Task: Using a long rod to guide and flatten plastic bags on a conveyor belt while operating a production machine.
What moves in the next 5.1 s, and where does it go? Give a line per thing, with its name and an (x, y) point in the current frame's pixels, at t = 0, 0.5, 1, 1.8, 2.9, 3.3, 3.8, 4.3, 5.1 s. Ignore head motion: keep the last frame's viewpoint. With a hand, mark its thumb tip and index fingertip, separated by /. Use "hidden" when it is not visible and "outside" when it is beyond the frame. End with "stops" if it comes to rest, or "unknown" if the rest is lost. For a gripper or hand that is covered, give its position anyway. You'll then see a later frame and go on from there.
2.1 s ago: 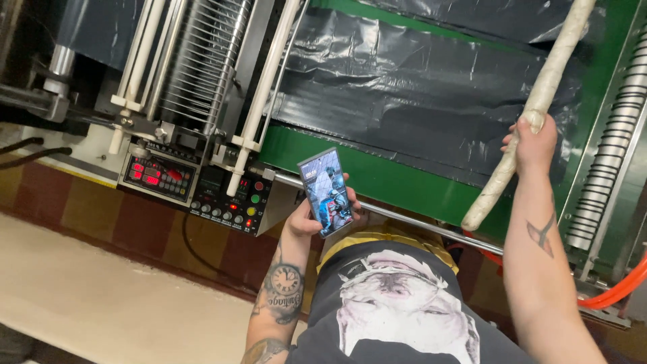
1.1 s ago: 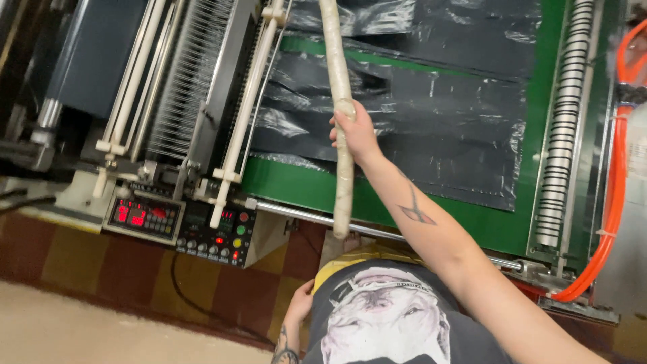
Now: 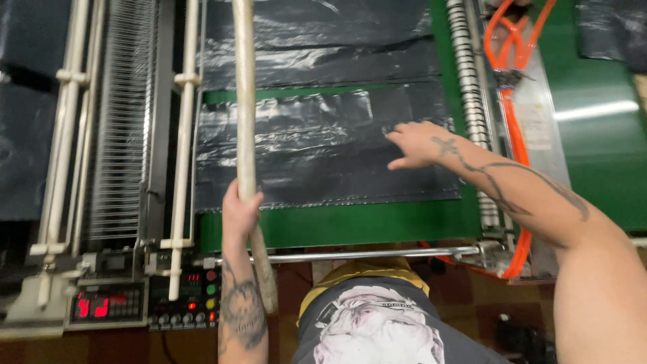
long white tape-wrapped rod: (246, 136) (211, 151) (375, 119) (194, 161) (303, 149) (205, 154) (270, 113) (365, 125) (200, 174)
left hand: (266, 195)/(248, 178) (243, 209)/(214, 196) (370, 139)/(364, 126) (239, 229)/(212, 219) (301, 203)/(289, 180) (243, 219)/(216, 208) (287, 148)/(265, 134) (364, 145)/(354, 129) (237, 214)/(207, 205)
right hand: (385, 170)/(389, 142) (378, 200)/(369, 173) (408, 197)/(412, 187) (383, 197)/(379, 179) (392, 185)/(393, 184) (392, 191)/(389, 179) (368, 202)/(366, 190) (396, 185)/(395, 183) (385, 196)/(381, 182)

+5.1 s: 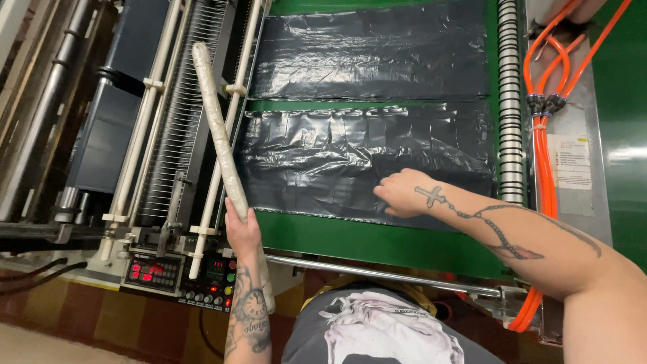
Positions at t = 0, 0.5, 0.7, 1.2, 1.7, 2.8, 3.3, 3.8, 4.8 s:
long white tape-wrapped rod: (226, 167) (387, 110) (419, 134) (264, 161) (229, 135) (273, 169) (245, 208) (226, 174) (238, 173)
left hand: (253, 207)/(228, 195) (373, 150)/(365, 135) (407, 146)/(406, 137) (277, 212)/(258, 194) (256, 186)/(233, 174) (279, 224)/(263, 204) (264, 238)/(241, 229) (258, 244)/(235, 235) (258, 241)/(237, 230)
right hand: (389, 212)/(388, 196) (397, 211)/(396, 198) (404, 218)/(404, 212) (405, 210)/(405, 205) (388, 217)/(388, 198) (402, 211)/(405, 201) (411, 215)/(407, 194) (399, 209)/(399, 208) (392, 209)/(396, 205)

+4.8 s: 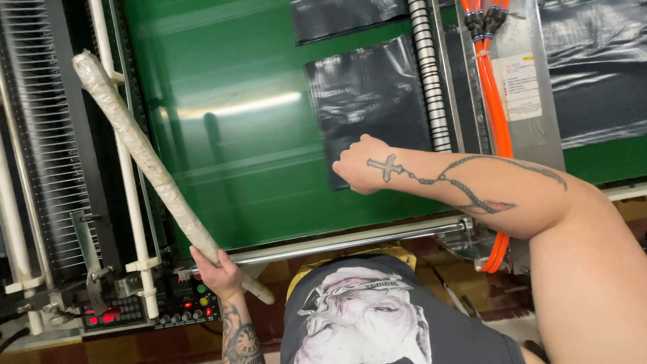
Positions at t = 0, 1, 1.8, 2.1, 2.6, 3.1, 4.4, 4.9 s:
long white tape-wrapped rod: (165, 187) (210, 125) (239, 133) (184, 157) (160, 160) (183, 123) (177, 191) (291, 93)
left hand: (220, 252)/(192, 249) (233, 151)/(208, 138) (255, 188)/(233, 168) (221, 217)/(194, 206) (207, 211)/(178, 205) (210, 149)/(182, 140) (225, 226)/(196, 224) (305, 101)/(289, 89)
right hand: (352, 182)/(355, 175) (324, 213)/(319, 197) (363, 184)/(370, 188) (361, 180)/(366, 183) (360, 179)/(362, 177) (338, 195)/(333, 191) (352, 206)/(322, 185) (326, 203)/(330, 193)

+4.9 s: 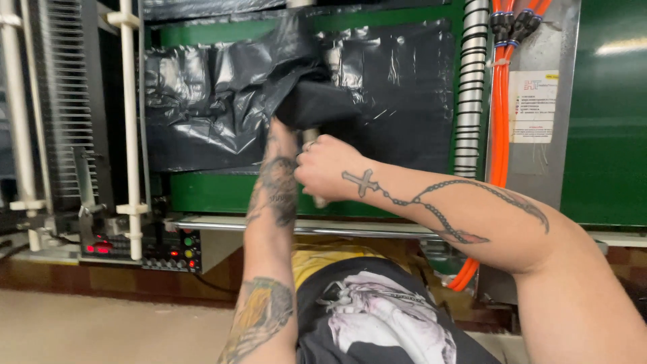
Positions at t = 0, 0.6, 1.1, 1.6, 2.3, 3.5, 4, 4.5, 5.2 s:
long white tape-wrapped rod: (305, 71) (287, 113) (165, 149) (310, 47) (263, 110) (400, 47) (224, 146) (165, 117) (375, 67)
left hand: (317, 81)/(304, 66) (289, 170)/(274, 146) (206, 174)/(174, 169) (319, 71)/(301, 55) (270, 175)/(254, 155) (392, 60)/(385, 47) (253, 204)/(232, 189) (211, 160)/(183, 150) (360, 110)/(353, 88)
right hand: (311, 190)/(316, 181) (349, 187)/(350, 184) (345, 221)/(335, 184) (343, 179)/(344, 161) (341, 194)/(340, 177) (363, 182)/(364, 173) (348, 198)/(351, 187) (329, 200)/(328, 185) (355, 184)/(352, 175)

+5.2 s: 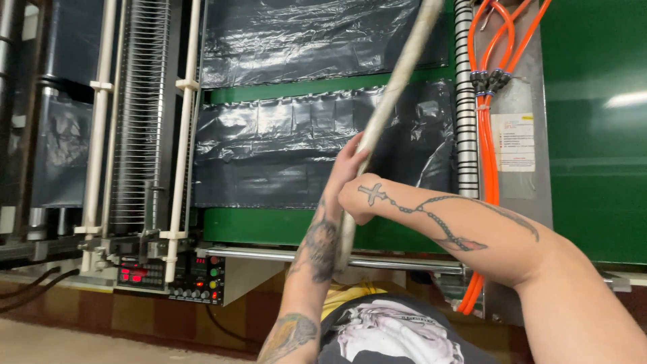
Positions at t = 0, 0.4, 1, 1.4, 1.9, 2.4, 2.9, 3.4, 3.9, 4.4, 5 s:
long white tape-wrapped rod: (380, 116) (270, 162) (212, 137) (395, 106) (258, 172) (189, 161) (372, 95) (270, 145) (178, 158) (358, 84) (282, 156)
left hand: (367, 150)/(362, 133) (281, 224)/(267, 207) (241, 183)/(221, 171) (382, 137)/(377, 124) (272, 222)/(255, 207) (224, 211)/(202, 201) (368, 119)/(356, 106) (273, 195)/(258, 176) (211, 200)/(188, 191) (313, 120)/(307, 108) (287, 209)/(272, 190)
right hand: (361, 213)/(359, 205) (358, 210)/(360, 208) (320, 221)/(321, 204) (379, 178)/(381, 174) (355, 192)/(360, 192) (344, 203)/(345, 191) (374, 184)/(380, 169) (355, 193)/(349, 175) (337, 204)/(336, 188) (330, 186)/(335, 182) (348, 190)/(351, 188)

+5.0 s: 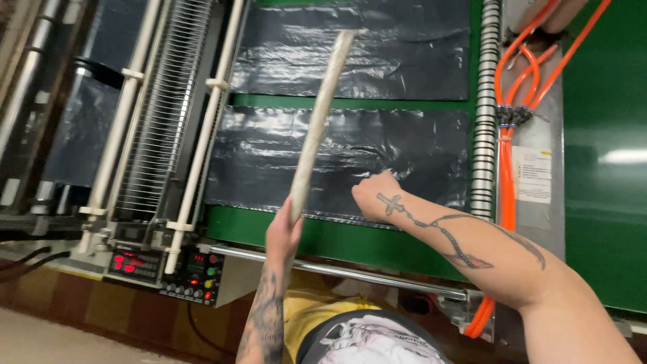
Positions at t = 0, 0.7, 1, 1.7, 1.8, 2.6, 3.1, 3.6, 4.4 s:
long white tape-wrapped rod: (305, 164) (217, 145) (349, 114) (284, 169) (257, 175) (251, 140) (219, 180) (229, 188) (228, 186)
left hand: (303, 216)/(291, 195) (244, 184)/(222, 172) (354, 141)/(340, 126) (291, 216)/(274, 196) (272, 222)/(253, 206) (264, 175)/(244, 160) (253, 235)/(229, 225) (254, 236)/(232, 226) (249, 224)/(227, 213)
right hand: (367, 203)/(370, 202) (349, 219)/(347, 208) (351, 207)/(356, 198) (365, 207)/(367, 203) (365, 209)/(367, 204) (359, 215)/(361, 204) (360, 215)/(364, 202) (361, 221)/(363, 205) (356, 226)/(360, 211)

